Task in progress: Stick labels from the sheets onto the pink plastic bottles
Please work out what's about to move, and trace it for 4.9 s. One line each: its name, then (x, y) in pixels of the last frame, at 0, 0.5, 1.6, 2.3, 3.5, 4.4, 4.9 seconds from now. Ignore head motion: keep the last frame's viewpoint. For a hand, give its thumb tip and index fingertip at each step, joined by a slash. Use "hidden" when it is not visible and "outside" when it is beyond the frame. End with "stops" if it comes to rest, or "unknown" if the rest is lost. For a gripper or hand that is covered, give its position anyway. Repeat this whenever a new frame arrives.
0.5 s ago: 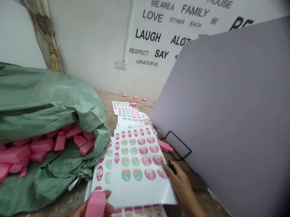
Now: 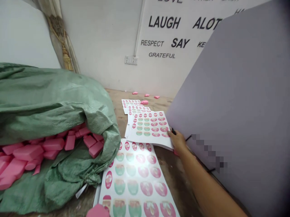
pink plastic bottle: hidden outside (118, 203) (118, 203) outside outside hidden
black pen-like tool: (174, 132) (168, 129) outside outside hidden outside outside
right hand: (167, 130)/(168, 130) (164, 129)/(166, 129) outside outside outside outside/(137, 209) unknown

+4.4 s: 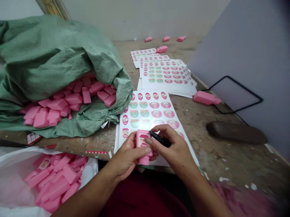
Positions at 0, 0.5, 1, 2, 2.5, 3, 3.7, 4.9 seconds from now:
pink plastic bottle: hidden hidden hidden (126, 131) (125, 129) (128, 134) (136, 146) hidden
black pen-like tool: (160, 139) (156, 138) (152, 137) (147, 146) (146, 147) hidden hidden hidden
left hand: (155, 147)/(148, 133) (60, 185)/(76, 153) (84, 93)/(88, 88) (127, 125)/(127, 122) (126, 123)/(127, 120) (131, 127)/(130, 124) (129, 128)/(137, 128) (68, 112)/(77, 106)

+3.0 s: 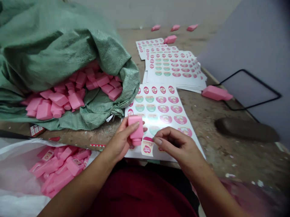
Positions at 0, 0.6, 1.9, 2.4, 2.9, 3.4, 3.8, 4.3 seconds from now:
pink plastic bottle: (135, 129) (145, 141) hidden hidden hidden hidden hidden hidden
pink plastic bottle: (76, 101) (76, 101) hidden (127, 120) stops
pink and cream label: (147, 147) (147, 140) hidden hidden hidden hidden hidden hidden
left hand: (139, 121)/(137, 118) (139, 122)/(146, 123) (72, 104)/(81, 99) (128, 117)/(132, 113) (126, 115)/(132, 113) stops

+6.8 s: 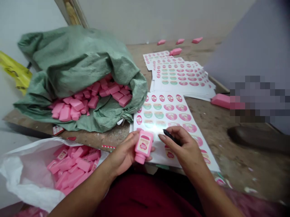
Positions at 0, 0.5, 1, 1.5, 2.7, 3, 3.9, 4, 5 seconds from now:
pink plastic bottle: (144, 146) (82, 158) hidden hidden hidden hidden hidden hidden hidden
pink plastic bottle: (93, 102) (93, 102) (104, 108) (119, 117) (139, 116) stops
black pen-like tool: (172, 137) (177, 137) (182, 137) (196, 138) (154, 131) (151, 132) (153, 132) (153, 132) (150, 151)
pink and cream label: (144, 144) (83, 161) hidden hidden hidden hidden hidden hidden hidden
left hand: (140, 137)/(142, 135) (77, 170)/(89, 147) (100, 101)/(99, 102) (119, 109)/(120, 106) (142, 110)/(143, 109) stops

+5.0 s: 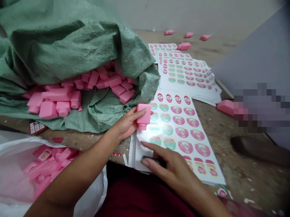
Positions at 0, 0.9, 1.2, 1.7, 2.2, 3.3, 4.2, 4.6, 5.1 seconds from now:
pink plastic bottle: (144, 116) (165, 151) (164, 150) (167, 151) (170, 156) (169, 153) (170, 155) (174, 167) (173, 163)
black pen-like tool: (155, 161) (193, 151) (190, 149) (189, 148) (196, 148) (194, 148) (198, 155) (194, 157) (202, 144)
pink and cream label: hidden (180, 157) (178, 154) (177, 153) (185, 158) (182, 155) (182, 160) (182, 166) (178, 164)
left hand: (148, 110)/(150, 107) (157, 127)/(166, 129) (154, 129)/(164, 128) (164, 133)/(166, 132) (173, 140)/(169, 137) (166, 135)/(165, 132) (179, 149)/(165, 133) (190, 166)/(169, 141) (189, 185)/(166, 139)
right hand: (145, 157)/(141, 144) (179, 147)/(184, 132) (179, 146)/(184, 132) (177, 145)/(182, 131) (184, 147)/(186, 131) (180, 146)/(185, 131) (187, 153)/(184, 136) (179, 155)/(181, 142) (193, 144)/(188, 140)

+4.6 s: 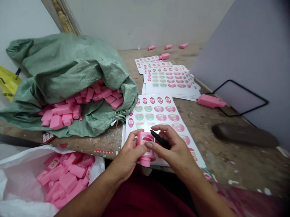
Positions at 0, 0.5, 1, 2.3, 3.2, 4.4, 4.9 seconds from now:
pink plastic bottle: (146, 148) (146, 146) (140, 149) hidden hidden hidden hidden
pink plastic bottle: (117, 104) (117, 104) (117, 104) (117, 101) (150, 136) stops
black pen-like tool: (160, 139) (164, 130) (156, 136) hidden (175, 153) (174, 152) (172, 152)
pink and cream label: (147, 145) (146, 144) (141, 148) hidden hidden hidden hidden
left hand: (152, 144)/(145, 132) (152, 157)/(144, 131) (137, 136)/(139, 135) (118, 106)/(117, 101) (151, 133)/(151, 128) stops
right hand: (148, 139)/(153, 131) (155, 129)/(158, 129) (145, 136)/(146, 138) unknown

